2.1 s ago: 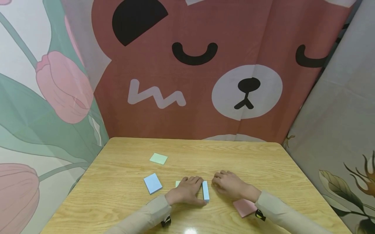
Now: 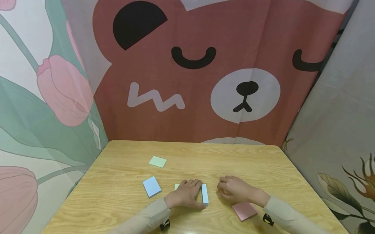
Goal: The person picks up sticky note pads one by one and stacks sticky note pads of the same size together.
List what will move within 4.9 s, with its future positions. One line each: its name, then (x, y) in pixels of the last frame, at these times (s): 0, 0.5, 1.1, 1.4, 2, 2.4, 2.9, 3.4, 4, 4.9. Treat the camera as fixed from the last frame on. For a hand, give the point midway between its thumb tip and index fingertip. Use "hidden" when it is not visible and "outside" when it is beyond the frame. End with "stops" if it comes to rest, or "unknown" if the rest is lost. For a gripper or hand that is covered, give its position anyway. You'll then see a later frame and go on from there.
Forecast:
pink sticky note pad: (244, 210) (244, 210) (244, 210) (245, 210) (244, 210) (244, 210) (243, 209) (239, 206) (234, 198) (228, 187)
left hand: (206, 196) (206, 195) (206, 195) (206, 193) (205, 187) (203, 183) (199, 179) (194, 177) (190, 175) (178, 174)
right hand: (221, 194) (226, 202) (233, 210) (238, 214) (242, 216) (242, 216) (241, 212) (239, 209) (231, 201) (224, 185)

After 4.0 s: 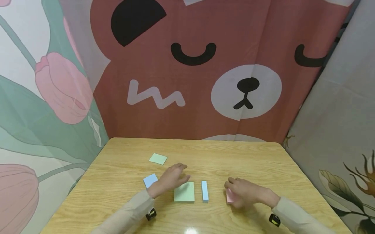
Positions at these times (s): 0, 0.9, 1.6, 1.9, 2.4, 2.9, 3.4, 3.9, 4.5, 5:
pink sticky note pad: (234, 195) (228, 184) (226, 185) (225, 186) (225, 188) stops
left hand: (190, 172) (179, 171) (170, 172) (167, 173) (164, 175) (160, 179) (158, 182) (158, 184) stops
right hand: (231, 198) (224, 182) (222, 183) (221, 184) (220, 185) (220, 186) (220, 186) (219, 187) (219, 186) (225, 192)

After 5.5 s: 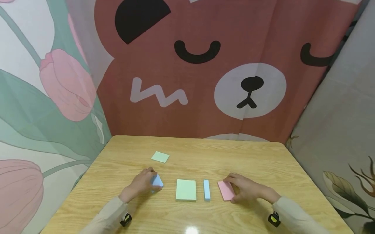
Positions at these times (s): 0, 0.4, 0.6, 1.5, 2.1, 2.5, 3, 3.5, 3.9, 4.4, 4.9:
wide blue sticky note pad: (154, 182) (154, 182) (154, 182) (154, 182) (154, 182) (154, 182) (154, 181) (156, 180) (157, 178) (163, 175) (170, 172)
left hand: (161, 184) (161, 184) (161, 183) (161, 184) (160, 185) (161, 181) (162, 180) (165, 178) (166, 176) (171, 173) (178, 170)

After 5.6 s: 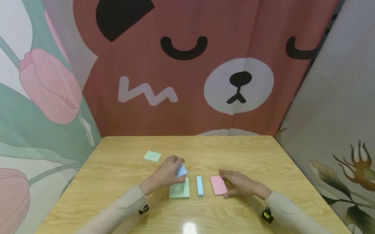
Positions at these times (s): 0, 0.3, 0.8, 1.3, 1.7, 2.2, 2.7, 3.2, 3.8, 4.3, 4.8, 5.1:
wide blue sticky note pad: (178, 170) (183, 171) (189, 171) (196, 172) (203, 174) (210, 178) (213, 180) (217, 182) (219, 184) stops
left hand: (186, 169) (190, 169) (195, 170) (202, 171) (208, 174) (216, 178) (219, 181) (223, 183) (225, 185) stops

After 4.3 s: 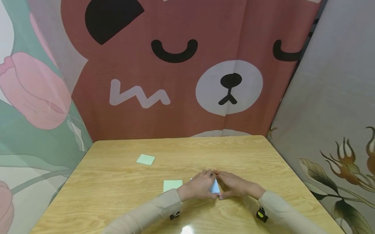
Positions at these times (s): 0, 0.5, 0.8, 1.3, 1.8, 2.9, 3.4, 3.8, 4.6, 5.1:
left hand: (219, 186) (220, 187) (217, 187) (215, 189) (214, 189) (209, 175) (199, 170) (189, 161) (168, 158) (159, 158)

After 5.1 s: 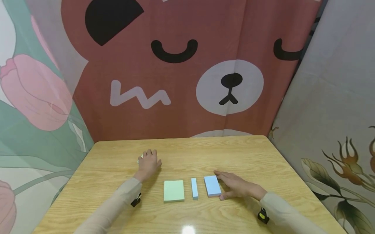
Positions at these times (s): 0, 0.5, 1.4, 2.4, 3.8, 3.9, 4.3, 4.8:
left hand: (159, 159) (155, 161) stops

